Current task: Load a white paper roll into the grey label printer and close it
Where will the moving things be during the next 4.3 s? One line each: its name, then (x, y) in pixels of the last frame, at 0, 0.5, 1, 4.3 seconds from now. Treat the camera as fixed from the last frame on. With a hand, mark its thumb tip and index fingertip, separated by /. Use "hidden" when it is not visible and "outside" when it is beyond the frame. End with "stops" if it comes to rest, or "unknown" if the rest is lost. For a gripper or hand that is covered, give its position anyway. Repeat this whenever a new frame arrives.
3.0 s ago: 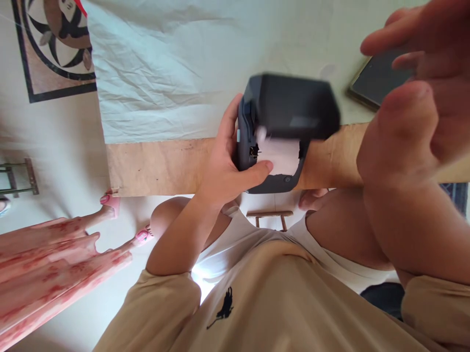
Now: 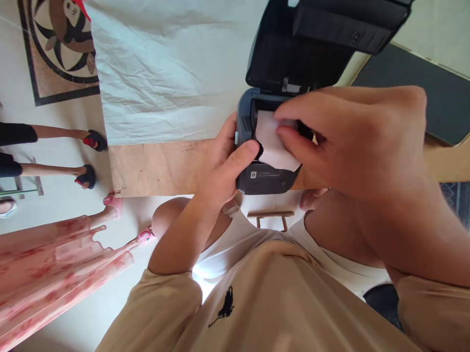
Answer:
thick white paper roll with narrow core: (278, 131) (405, 75) (369, 86) (346, 95)
thin white paper roll with wide black core: (317, 118) (317, 118) (317, 118) (278, 143)
left hand: (256, 130)/(263, 120) (249, 126)/(258, 121) (248, 123)/(257, 121) (267, 172)/(251, 102)
right hand: (295, 127)/(285, 120) (345, 115)/(355, 32) (335, 106)/(357, 73) (361, 132)/(367, 64)

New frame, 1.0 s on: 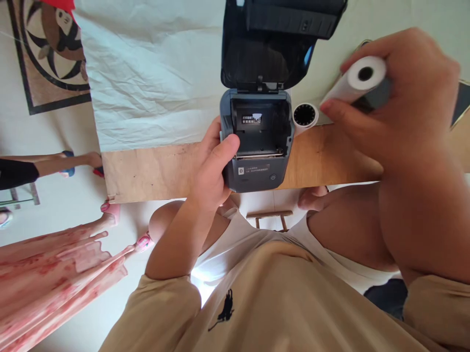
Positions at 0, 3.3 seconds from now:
thick white paper roll with narrow core: (352, 85) (332, 95)
thin white paper roll with wide black core: (303, 117) (267, 143)
left hand: (233, 125)/(244, 123) (256, 172)/(237, 104)
right hand: (321, 106)/(340, 73) (338, 131)/(340, 66)

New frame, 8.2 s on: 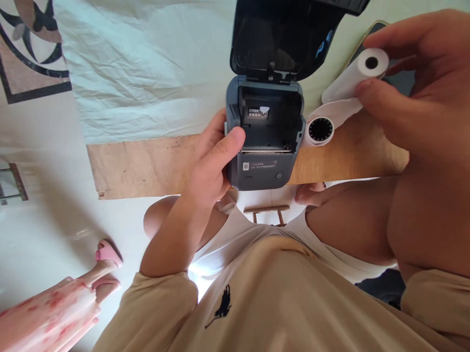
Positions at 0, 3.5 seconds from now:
left hand: (240, 119)/(257, 108) (258, 162)/(244, 99)
right hand: (362, 94)/(355, 48) (309, 137)/(303, 83)

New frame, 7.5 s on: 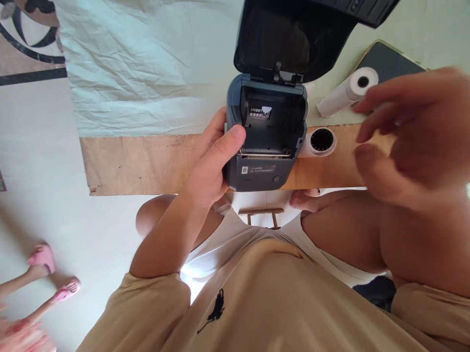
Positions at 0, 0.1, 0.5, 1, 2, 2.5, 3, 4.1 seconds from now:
grey label printer: (266, 133) (266, 134) (266, 136) (266, 136) (267, 136) (268, 140) (263, 142) (268, 136)
thin white paper roll with wide black core: (318, 142) (318, 142) (320, 143) (323, 135) (323, 137) (304, 131) (281, 124) hidden
left hand: (241, 118)/(257, 107) (241, 115)/(257, 109) (240, 119)/(255, 119) (242, 120)/(257, 120) (242, 118)/(260, 115) (246, 125)/(260, 121) (249, 127)/(261, 119) (265, 166)/(252, 98)
right hand: (349, 149)/(353, 106) (317, 164)/(324, 122) (304, 161)/(311, 132) (316, 154)/(316, 118) (312, 159)/(336, 110) unknown

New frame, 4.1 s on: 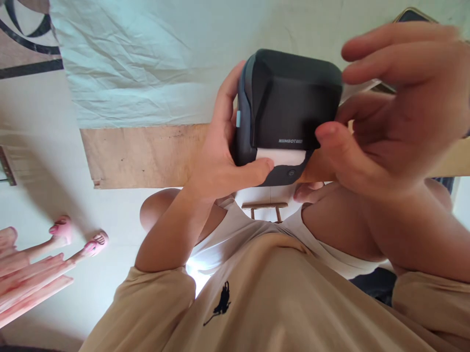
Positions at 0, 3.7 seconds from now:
left hand: (278, 154)/(264, 75) (269, 89)/(280, 95)
right hand: (311, 141)/(329, 71) (362, 101)/(387, 31)

